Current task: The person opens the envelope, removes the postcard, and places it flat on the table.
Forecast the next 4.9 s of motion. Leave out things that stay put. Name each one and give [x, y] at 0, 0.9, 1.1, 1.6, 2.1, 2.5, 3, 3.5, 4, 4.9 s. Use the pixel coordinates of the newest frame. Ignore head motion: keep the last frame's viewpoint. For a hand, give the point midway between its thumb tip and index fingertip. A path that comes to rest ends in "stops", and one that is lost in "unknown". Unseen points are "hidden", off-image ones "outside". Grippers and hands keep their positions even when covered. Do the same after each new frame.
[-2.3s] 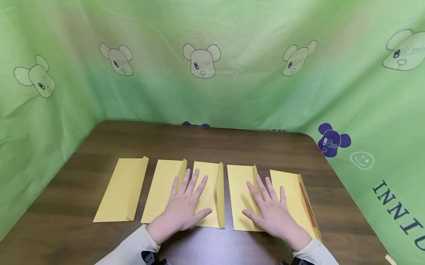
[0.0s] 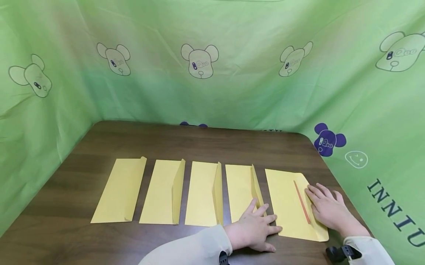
right hand: [320, 197] [312, 194] [310, 192] [307, 189] [307, 189] [307, 190] [308, 190] [308, 189] [307, 188] [305, 186]

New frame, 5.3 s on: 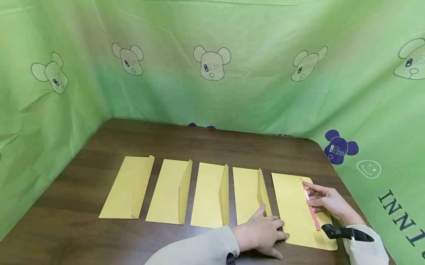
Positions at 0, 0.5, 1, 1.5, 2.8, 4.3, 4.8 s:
red postcard with white characters: [312, 208] [315, 210] [317, 209] [319, 211] [323, 212] hidden hidden
right hand: [315, 192] [318, 194] [322, 195] [326, 197] [337, 199] unknown

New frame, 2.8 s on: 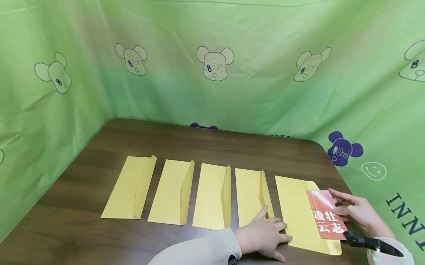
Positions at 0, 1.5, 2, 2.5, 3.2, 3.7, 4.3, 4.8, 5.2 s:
red postcard with white characters: [327, 214] hidden hidden hidden [315, 190] [311, 182] [302, 176] [303, 176] [296, 171]

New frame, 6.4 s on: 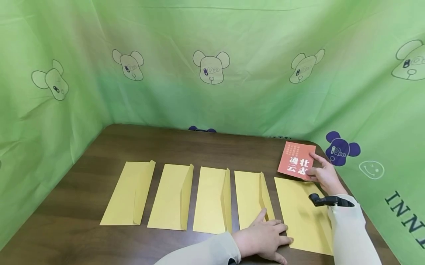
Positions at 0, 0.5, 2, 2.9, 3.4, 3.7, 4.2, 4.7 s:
red postcard with white characters: [297, 161] [293, 158] [287, 156] stops
right hand: [319, 162] [316, 161] [309, 163] [311, 159] [307, 165] [301, 170] [284, 182] [274, 191]

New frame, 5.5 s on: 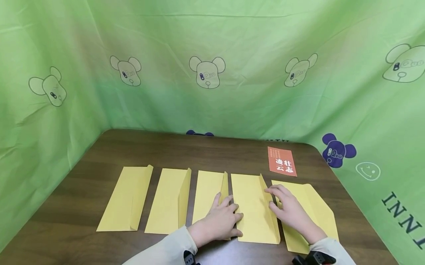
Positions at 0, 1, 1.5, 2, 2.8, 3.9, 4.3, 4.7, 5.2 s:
right hand: [278, 196] [287, 203] [284, 205] [281, 204] [280, 204] [279, 205] stops

